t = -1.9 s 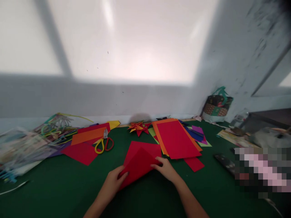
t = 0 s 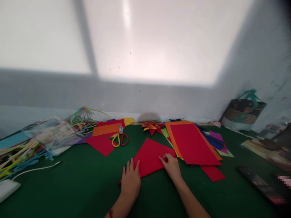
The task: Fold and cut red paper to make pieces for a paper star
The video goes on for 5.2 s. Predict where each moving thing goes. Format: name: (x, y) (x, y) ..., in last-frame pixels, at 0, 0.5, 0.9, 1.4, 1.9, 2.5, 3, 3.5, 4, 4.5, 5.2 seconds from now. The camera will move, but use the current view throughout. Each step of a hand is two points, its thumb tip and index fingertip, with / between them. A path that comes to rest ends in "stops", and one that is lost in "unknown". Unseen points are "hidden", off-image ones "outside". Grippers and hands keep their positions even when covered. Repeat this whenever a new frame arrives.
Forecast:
left hand: (137, 171)/(139, 160) (136, 166)/(138, 159) (132, 167)/(129, 160) (133, 169)/(132, 160) (133, 169)/(133, 163) (133, 164)/(134, 162) (143, 164)/(146, 160) (147, 164)/(147, 155) unknown

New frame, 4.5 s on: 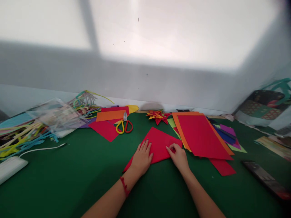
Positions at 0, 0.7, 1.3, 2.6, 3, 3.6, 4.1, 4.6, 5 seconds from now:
red paper sheet: (156, 145) (157, 145) (157, 146) (152, 147) (150, 149) (153, 146) stops
right hand: (168, 147)/(171, 150) (168, 147)/(171, 151) (168, 147)/(171, 151) (153, 141)/(152, 134) (153, 141)/(151, 134) (154, 141)/(153, 134) (163, 143)/(158, 136) (165, 143)/(164, 136) (158, 146)/(159, 138)

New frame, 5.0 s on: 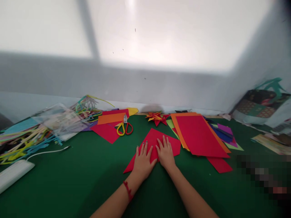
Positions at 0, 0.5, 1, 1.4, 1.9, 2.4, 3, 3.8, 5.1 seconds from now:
red paper sheet: (154, 146) (151, 149) (153, 146) (155, 146) (153, 140) (160, 140) (158, 139) (157, 141) (168, 132)
left hand: (156, 159)/(153, 146) (126, 162)/(125, 151) (154, 162)/(152, 149) (154, 162)/(155, 159) (149, 156)/(151, 155) (147, 152)/(147, 157) (151, 155)/(151, 151) (150, 162)/(152, 162) (147, 166)/(145, 166)
right hand: (158, 146)/(159, 139) (157, 146)/(158, 139) (158, 147)/(158, 140) (164, 148)/(166, 142) (170, 143)/(164, 145) (169, 143)/(167, 143) (166, 144)/(164, 143) (176, 141)/(175, 151) (162, 146)/(162, 144)

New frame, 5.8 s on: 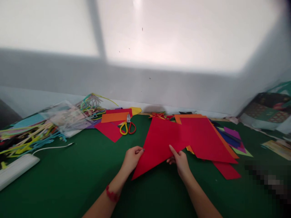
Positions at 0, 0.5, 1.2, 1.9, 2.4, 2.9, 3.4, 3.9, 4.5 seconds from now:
red paper sheet: (161, 140) (160, 143) (161, 145) (159, 147) (156, 148) (158, 144) (159, 147) (170, 139) (150, 154)
left hand: (144, 149)/(146, 152) (156, 161)/(153, 149) (155, 161)/(153, 149) (155, 165)/(154, 151) (144, 176)/(151, 169) (133, 170)/(145, 162) (152, 171)/(150, 175) (163, 196)/(154, 194) (142, 148)/(144, 147)
right hand: (169, 147)/(169, 152) (166, 149)/(169, 154) (174, 145)/(179, 142) (168, 151)/(172, 142) (169, 151)/(172, 142) (178, 145)/(177, 139) (170, 148)/(171, 152) (183, 143)/(182, 147) (164, 149)/(165, 153)

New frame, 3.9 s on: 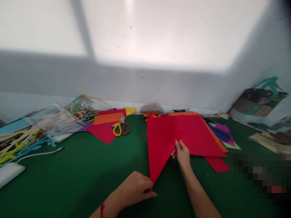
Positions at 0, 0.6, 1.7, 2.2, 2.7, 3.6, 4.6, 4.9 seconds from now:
red paper sheet: (163, 138) (143, 154) (147, 142) (147, 141) (164, 162) (152, 157) (152, 150) (153, 150)
left hand: (156, 195)/(147, 194) (134, 149)/(137, 148) (120, 141)/(122, 138) (148, 161)/(154, 151) (146, 172)/(154, 165) (131, 164)/(137, 162) (131, 157)/(130, 149) (135, 161)/(143, 153)
right hand: (175, 141)/(175, 145) (157, 148)/(159, 152) (168, 145)/(168, 143) (156, 152)/(158, 145) (172, 144)/(170, 136) (172, 163)/(164, 161) (166, 154)/(169, 159) (166, 154)/(169, 160)

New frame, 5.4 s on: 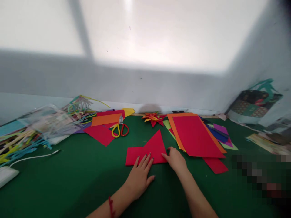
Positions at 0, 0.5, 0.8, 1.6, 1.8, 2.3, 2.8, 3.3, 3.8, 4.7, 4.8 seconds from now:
red paper sheet: (151, 151) (151, 152) (151, 151) (151, 151) (151, 149) (148, 157) (147, 150) (150, 154) (153, 155) (149, 167) (149, 167)
right hand: (163, 153)/(167, 149) (163, 148)/(165, 150) (168, 144)/(167, 144) (160, 150)/(161, 146) (161, 148)/(162, 145) (163, 151)/(160, 146) (159, 145)/(157, 141) (160, 146)/(158, 143) (166, 143)/(163, 140) (160, 149)/(158, 149) (161, 149)/(159, 149)

